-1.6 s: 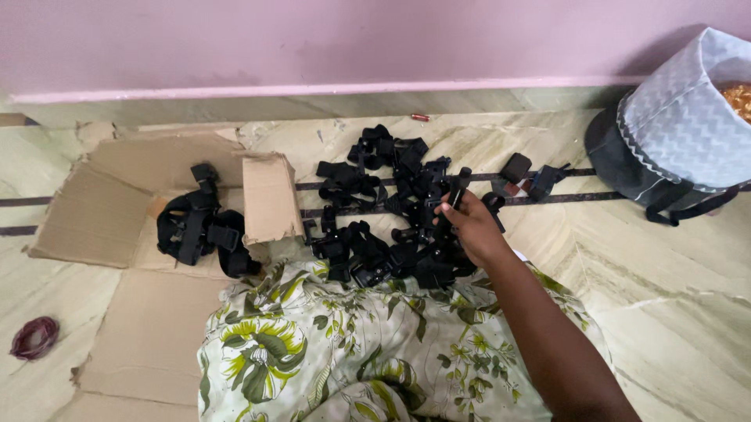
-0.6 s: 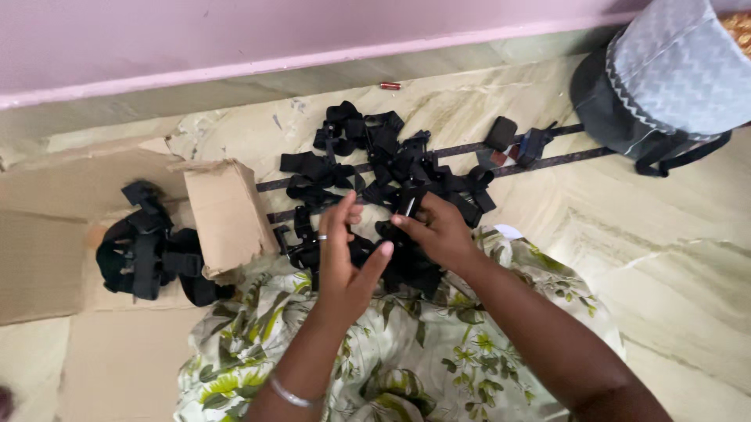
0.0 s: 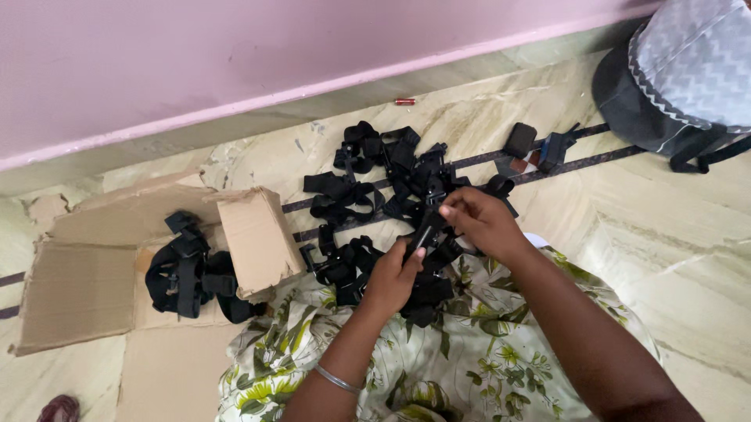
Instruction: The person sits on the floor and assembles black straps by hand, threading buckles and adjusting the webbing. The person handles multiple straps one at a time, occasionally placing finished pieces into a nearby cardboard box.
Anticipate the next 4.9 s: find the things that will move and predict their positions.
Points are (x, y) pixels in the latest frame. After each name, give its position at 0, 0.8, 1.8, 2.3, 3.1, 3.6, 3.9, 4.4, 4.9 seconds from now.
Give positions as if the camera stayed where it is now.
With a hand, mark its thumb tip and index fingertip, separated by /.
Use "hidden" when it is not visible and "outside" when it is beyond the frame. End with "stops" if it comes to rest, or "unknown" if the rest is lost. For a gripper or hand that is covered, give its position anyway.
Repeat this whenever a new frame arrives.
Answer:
black phone clamp piece with metal screw: (428, 230) (424, 230) (429, 231) (431, 240) (441, 219) (446, 213) (449, 209) (455, 202) (456, 215)
black head strap with mount base: (420, 290) (417, 293) (416, 299) (415, 303) (407, 292) (404, 278) (414, 281) (417, 292) (419, 295)
left hand: (421, 252)/(416, 248) (420, 253)/(410, 259) (417, 258)/(402, 261) (418, 259)/(401, 266) (409, 255)/(394, 252) (405, 247)/(393, 236) (411, 253)/(399, 241) (416, 255)/(417, 249) (418, 256)/(417, 258)
right hand: (441, 215)/(442, 215) (440, 221)/(438, 201) (450, 222)/(447, 207) (449, 225)/(445, 216) (456, 214)/(456, 206) (443, 259)/(439, 226) (442, 249)/(434, 228) (476, 194)/(472, 172) (489, 234)/(484, 218)

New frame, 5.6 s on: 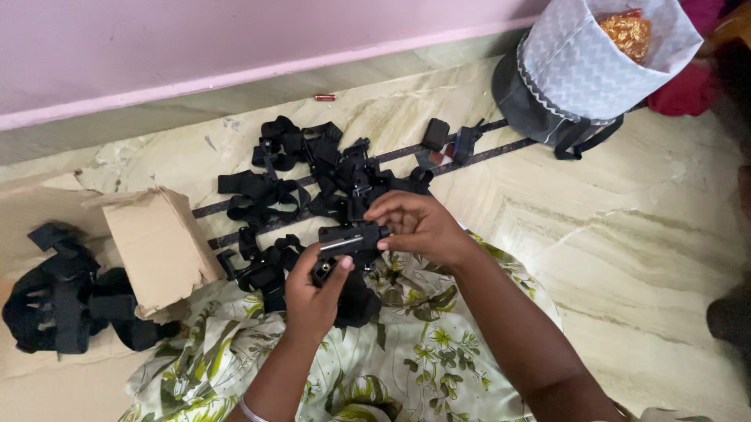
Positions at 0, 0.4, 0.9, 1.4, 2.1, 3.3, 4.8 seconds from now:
black phone clamp piece with metal screw: (351, 240) (362, 246) (374, 246) (367, 251) (357, 258) (351, 259) (343, 269)
black head strap with mount base: (349, 294) (351, 296) (364, 319) (360, 325) (354, 329) (361, 334) (356, 335)
left hand: (348, 261)/(341, 247) (356, 267)/(342, 241) (373, 300)/(369, 274) (368, 300)/(375, 274) (333, 270)/(369, 281) (326, 266)/(365, 268) (317, 269)/(362, 283)
right hand: (380, 248)/(373, 220) (383, 240)/(381, 227) (384, 242)/(385, 215) (377, 250)/(370, 221) (351, 260)/(344, 233) (353, 272)/(347, 215) (351, 276)/(329, 234)

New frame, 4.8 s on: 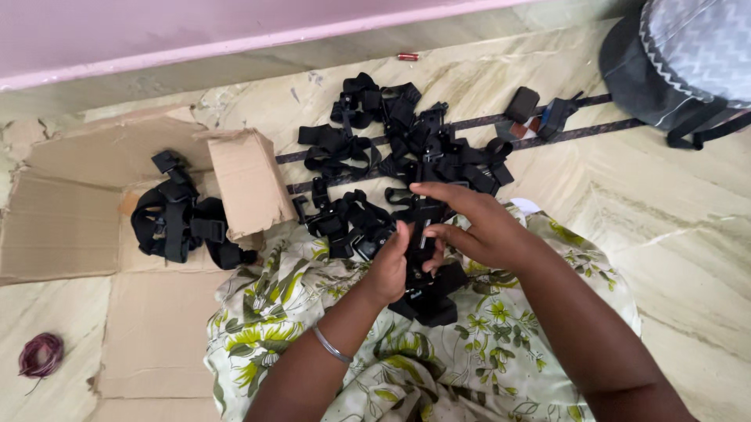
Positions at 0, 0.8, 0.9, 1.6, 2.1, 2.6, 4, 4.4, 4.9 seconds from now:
black phone clamp piece with metal screw: (424, 225) (437, 222) (443, 223) (442, 227) (443, 226) stops
left hand: (398, 222)/(438, 244) (415, 229)/(443, 251) (419, 231)/(446, 254) (423, 227)/(445, 253) (428, 227)/(445, 253) (428, 227)/(444, 257) (424, 226)/(450, 243) (433, 235)/(450, 255) (430, 233)/(450, 254)
right hand: (432, 233)/(418, 189) (460, 212)/(453, 175) (465, 209)/(454, 177) (458, 207)/(451, 196) (448, 202)/(464, 207) (449, 209)/(464, 207) (459, 208)/(459, 195) (455, 208)/(479, 212) (456, 223)/(466, 213)

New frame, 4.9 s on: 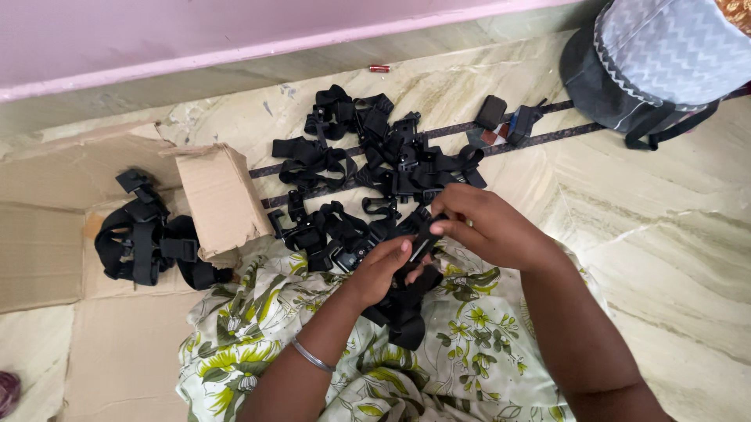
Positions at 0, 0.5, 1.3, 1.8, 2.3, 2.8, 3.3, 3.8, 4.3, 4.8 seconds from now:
black phone clamp piece with metal screw: (426, 237) (428, 232) (414, 237) (420, 225) (420, 225) (420, 226) (419, 227) (424, 221) (421, 216) (417, 218)
black head strap with mount base: (401, 305) (402, 301) (399, 299) (399, 292) (402, 291) (401, 292) (401, 292) (403, 287) (382, 255) (377, 254)
left hand: (409, 241)/(429, 261) (410, 239)/(427, 260) (397, 232)/(416, 255) (400, 226)/(413, 250) (403, 227)/(414, 250) (403, 226)/(416, 250) (401, 224)/(416, 248) (415, 232)/(405, 227) (420, 236)/(392, 221) (418, 235)/(390, 221)
right hand: (433, 230)/(443, 220) (445, 225)/(427, 211) (435, 237)/(418, 219) (446, 222)/(430, 201) (435, 210)/(447, 204) (442, 217)/(433, 204) (434, 212)/(432, 202) (441, 191)/(465, 215) (439, 198)/(458, 217) (438, 205)/(433, 192)

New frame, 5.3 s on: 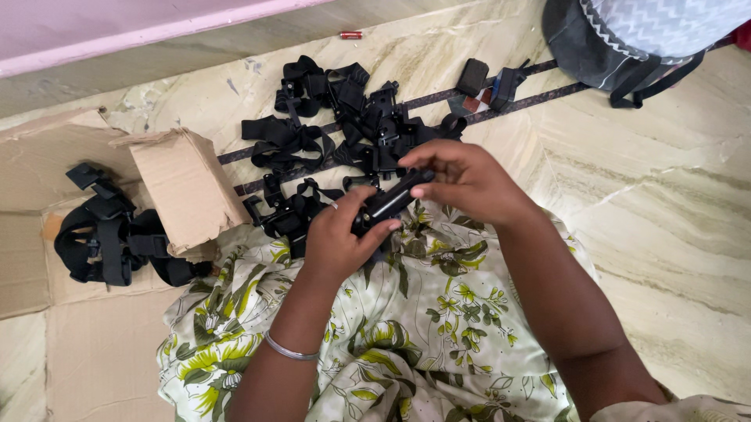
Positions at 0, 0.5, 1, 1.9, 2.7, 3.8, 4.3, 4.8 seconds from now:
black phone clamp piece with metal screw: (399, 195) (413, 192) (398, 200) (366, 191) (363, 189) (380, 207) (373, 202) (381, 210)
black head strap with mount base: (361, 237) (395, 270) (393, 276) (382, 259) (381, 258) (380, 279) (371, 284) (371, 289)
left hand: (397, 225)/(369, 196) (368, 206)/(391, 226) (359, 203)/(398, 215) (343, 199)/(358, 196) (352, 201)/(362, 195) (364, 213)/(364, 205) (325, 204)/(386, 223) (357, 212)/(390, 238)
right hand: (418, 194)/(406, 164) (423, 179)/(417, 148) (426, 202)/(416, 207) (409, 198)/(402, 188) (401, 181)/(398, 175) (392, 195)/(391, 167) (389, 195)/(390, 167) (399, 203)/(396, 171)

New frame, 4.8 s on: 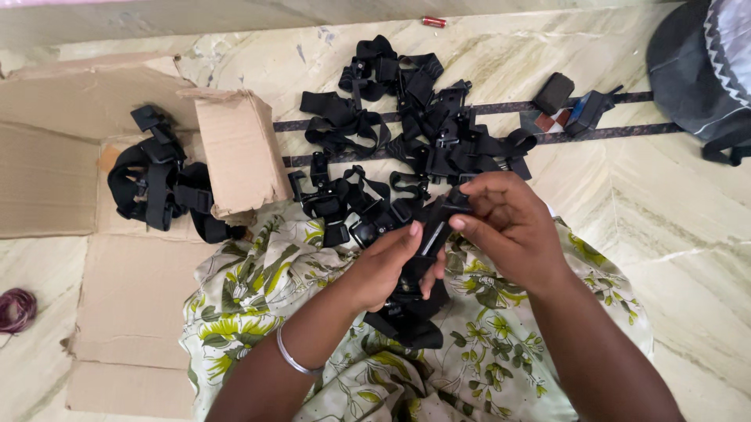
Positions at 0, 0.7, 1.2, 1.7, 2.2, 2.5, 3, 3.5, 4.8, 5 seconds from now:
black phone clamp piece with metal screw: (439, 226) (444, 226) (450, 233) (448, 232) (455, 232) (455, 234) (452, 232) (452, 239) stops
left hand: (413, 223)/(440, 256) (425, 234)/(442, 260) (430, 239)/(442, 262) stops
right hand: (461, 224)/(467, 189) (476, 216)/(471, 193) (480, 220)/(480, 185) (474, 221)/(473, 184) (484, 225)/(477, 186) (480, 226)/(474, 191) (474, 224)/(472, 191) (478, 224)/(472, 191) (481, 231)/(473, 211) (463, 218)/(470, 208)

